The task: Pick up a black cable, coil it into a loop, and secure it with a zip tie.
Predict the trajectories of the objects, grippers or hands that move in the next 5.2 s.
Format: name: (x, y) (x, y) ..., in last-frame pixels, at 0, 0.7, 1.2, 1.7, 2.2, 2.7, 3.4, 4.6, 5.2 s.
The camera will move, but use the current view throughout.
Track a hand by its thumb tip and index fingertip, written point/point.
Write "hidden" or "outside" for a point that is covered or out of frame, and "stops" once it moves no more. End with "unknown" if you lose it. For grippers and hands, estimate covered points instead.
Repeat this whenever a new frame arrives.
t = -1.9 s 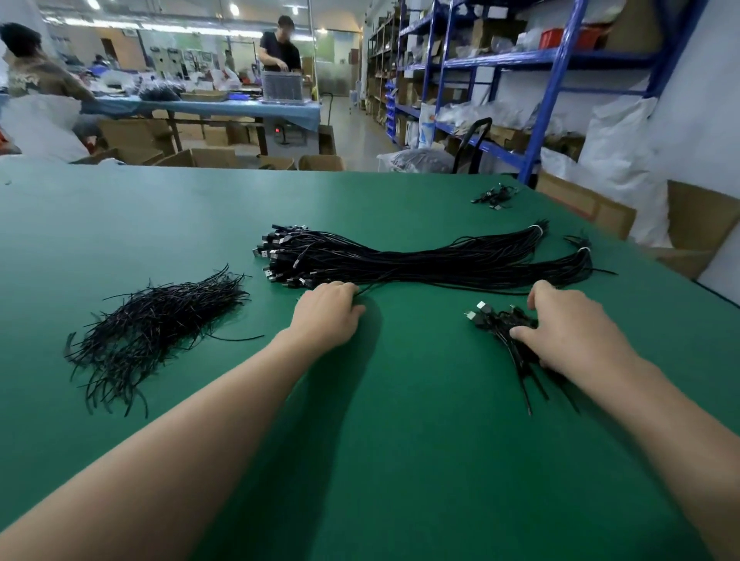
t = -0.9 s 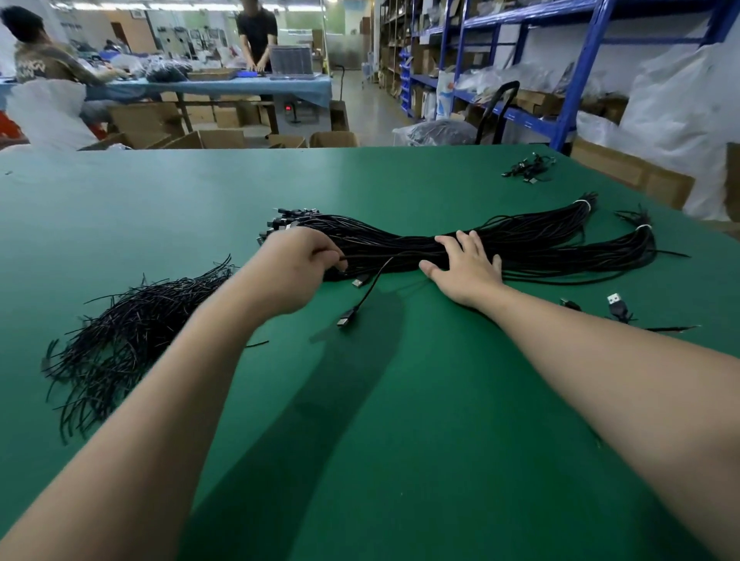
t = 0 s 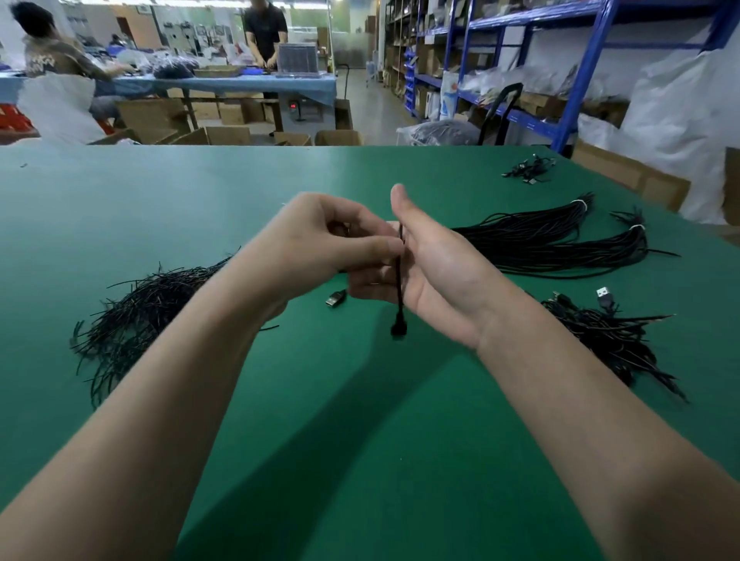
black USB cable: (400, 272) (409, 250) (432, 212) (448, 151) (424, 192) (480, 244) (427, 196) (456, 235) (423, 213)
left hand: (402, 246)/(397, 247) (383, 188)/(400, 234) (431, 177)/(397, 187) (378, 79)/(379, 107) (402, 185)/(411, 199) (453, 260)/(441, 285) (394, 148)/(402, 191) (430, 206)/(454, 217) (437, 235)/(398, 242)
right hand: (389, 189)/(337, 233) (387, 234)/(408, 278) (437, 222)/(476, 275) (513, 188)/(553, 257) (443, 189)/(447, 217) (491, 155)/(458, 174) (425, 183)/(427, 228) (471, 122)/(449, 141) (413, 206)/(426, 258)

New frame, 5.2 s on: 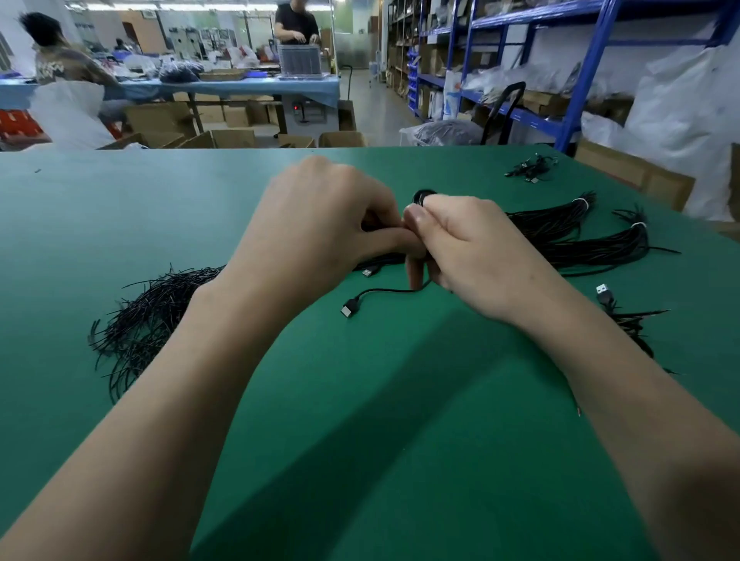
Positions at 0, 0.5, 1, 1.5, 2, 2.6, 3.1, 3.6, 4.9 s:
black USB cable: (422, 214) (437, 267) (430, 283) (425, 287) (421, 210) (475, 211) (358, 318) (349, 338) (386, 340)
black twist tie: (252, 330) (252, 330) (252, 330) (252, 330) (252, 330) (252, 330) (252, 330) (252, 330) (311, 328)
left hand: (434, 235)/(399, 242) (421, 252)/(427, 230) (410, 249)/(400, 264) (412, 245)/(403, 268) (401, 198)/(396, 206) (443, 251)/(443, 253) (376, 314)/(396, 326) (364, 330)/(391, 342) (315, 322)/(317, 332)
right hand: (412, 207)/(425, 256) (414, 261)/(426, 305) (412, 245)/(426, 285) (409, 243)/(422, 288) (432, 180)/(382, 254) (460, 197)/(444, 235) (372, 334)/(364, 351) (356, 357)/(352, 387) (385, 343)/(384, 381)

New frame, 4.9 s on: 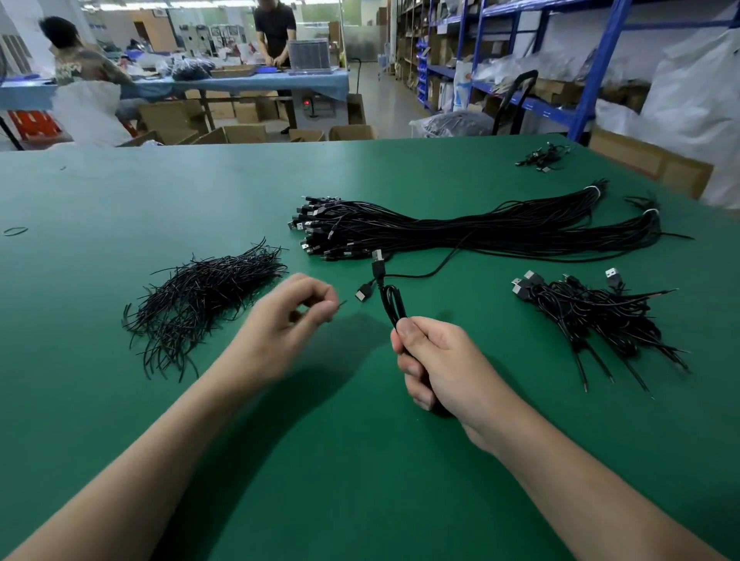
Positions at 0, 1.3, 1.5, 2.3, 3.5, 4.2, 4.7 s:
black USB cable: (400, 318) (383, 319) (385, 318) (383, 316) (377, 338) (382, 341) (389, 335)
black twist tie: (330, 308) (393, 331) (395, 331) (402, 328) (389, 335) (387, 344) (395, 336)
left hand: (333, 302)/(335, 312) (383, 325)/(383, 331) (381, 322)/(378, 334) (384, 329)/(398, 329) (385, 328)/(400, 338) (392, 336)/(388, 357) (387, 341)/(394, 330)
right hand: (399, 321)/(399, 356) (384, 332)/(377, 361) (387, 333)/(383, 361) (384, 330)/(378, 362) (393, 336)/(399, 346) (387, 343)/(396, 368) (399, 331)/(407, 358)

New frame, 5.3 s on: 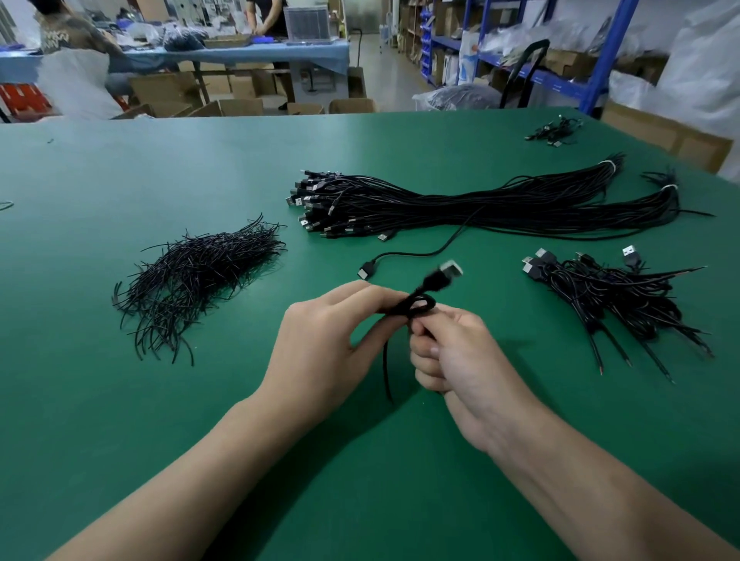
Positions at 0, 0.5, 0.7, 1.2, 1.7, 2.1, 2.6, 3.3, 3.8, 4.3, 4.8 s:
black USB cable: (410, 308) (408, 305) (409, 291) (410, 304) (406, 314) (402, 308) (400, 302) (409, 298) (413, 296) (406, 316) (415, 315)
black twist tie: (409, 317) (410, 301) (411, 296) (416, 300) (407, 310) (405, 307) (408, 301) (413, 302) (419, 296) (410, 313) (418, 318)
left hand: (401, 312)/(404, 298) (413, 304)/(406, 322) (406, 299)/(401, 306) (382, 276)/(392, 329) (413, 316)/(401, 320) (397, 308)/(383, 308) (374, 265)/(393, 325) (409, 308)/(397, 305) (380, 276)/(400, 338) (410, 313)/(402, 321) (414, 310)/(407, 303)
right hand: (412, 309)/(424, 332) (417, 283)/(441, 329) (417, 286)/(430, 322) (417, 282)/(441, 327) (412, 283)/(435, 328) (410, 299)/(422, 329) (416, 281)/(438, 327) (417, 286)/(412, 323) (423, 278)/(436, 321) (408, 281)/(419, 324) (423, 307)/(435, 329)

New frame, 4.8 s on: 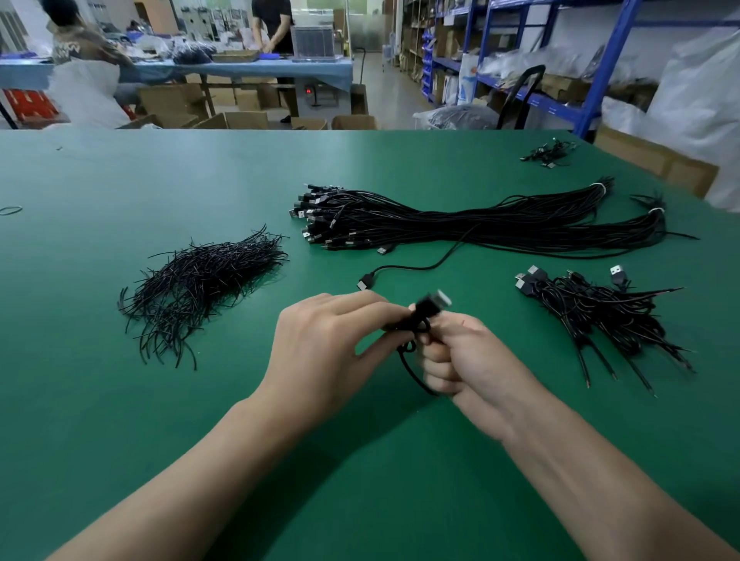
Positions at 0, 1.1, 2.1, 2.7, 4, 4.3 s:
black USB cable: (412, 326) (581, 274) hidden hidden hidden hidden
black USB cable: (434, 266) (436, 264) (352, 193) (378, 203) (411, 199) (471, 257)
left hand: (411, 321)/(404, 314) (385, 280)/(372, 266) (313, 203)/(326, 218) (368, 219)/(346, 221) (381, 187)/(393, 194) (426, 216)/(439, 238)
right hand: (420, 319)/(430, 339) (575, 288)/(599, 271) (436, 243)/(454, 216) (385, 252)/(352, 214) (411, 209)/(429, 255) (447, 140)/(429, 160)

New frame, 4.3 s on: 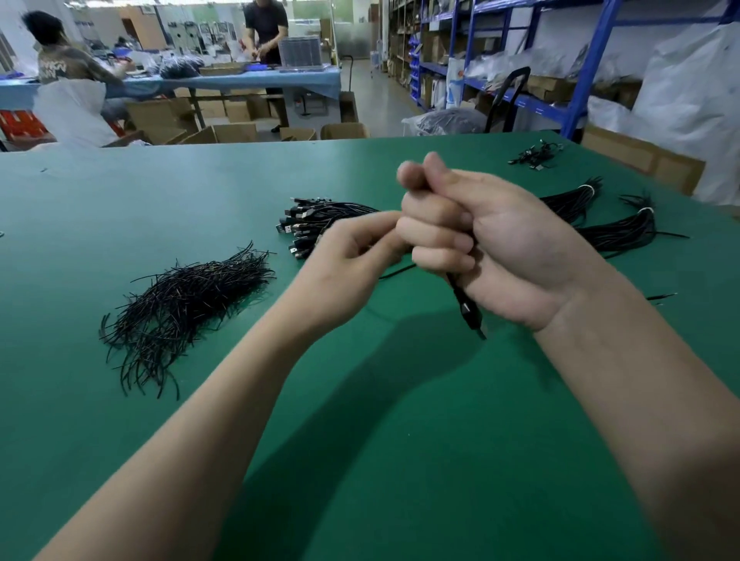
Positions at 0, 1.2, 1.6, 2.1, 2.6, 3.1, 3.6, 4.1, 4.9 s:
black USB cable: (453, 278) (468, 240) (441, 200) (420, 231) (463, 208) (393, 236) (435, 282) (418, 277) (415, 280)
left hand: (408, 234)/(422, 255) (409, 202)/(409, 246) (422, 222)/(405, 238) (386, 157)/(396, 195) (434, 253)/(442, 271) (391, 227)/(386, 220) (398, 253)/(404, 249) (390, 242)/(384, 253) (390, 228)/(383, 250)
right hand: (422, 159)/(402, 182) (460, 108)/(430, 141) (425, 182)/(419, 230) (398, 176)/(397, 224) (452, 151)/(425, 186) (373, 247)/(395, 294) (397, 273)/(418, 314) (397, 241)/(395, 281) (417, 237)/(395, 327)

